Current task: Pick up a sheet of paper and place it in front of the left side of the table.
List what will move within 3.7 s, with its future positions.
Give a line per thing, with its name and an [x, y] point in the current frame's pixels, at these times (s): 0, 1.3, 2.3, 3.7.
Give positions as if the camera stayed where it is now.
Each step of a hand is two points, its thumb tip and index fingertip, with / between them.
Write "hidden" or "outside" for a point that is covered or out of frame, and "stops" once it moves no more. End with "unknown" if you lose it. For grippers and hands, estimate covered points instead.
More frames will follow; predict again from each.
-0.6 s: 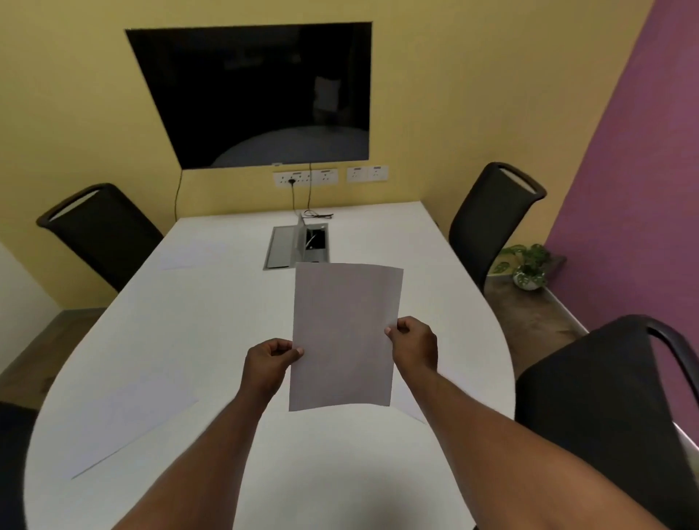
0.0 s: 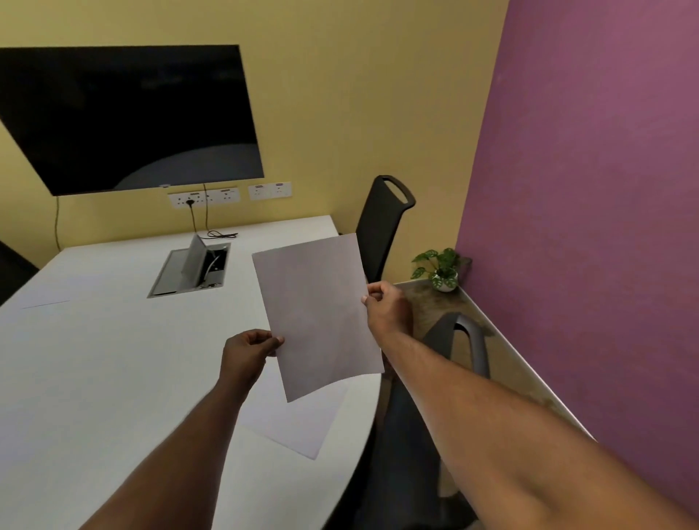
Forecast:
white sheet of paper: [319, 315] [423, 223] [373, 175] [313, 253]
left hand: [281, 341]/[279, 343] [400, 234]/[398, 237] [363, 186]/[363, 188] [317, 263]/[320, 265]
right hand: [365, 296]/[364, 293] [450, 211]/[451, 208] [381, 161]/[382, 159] [306, 242]/[303, 242]

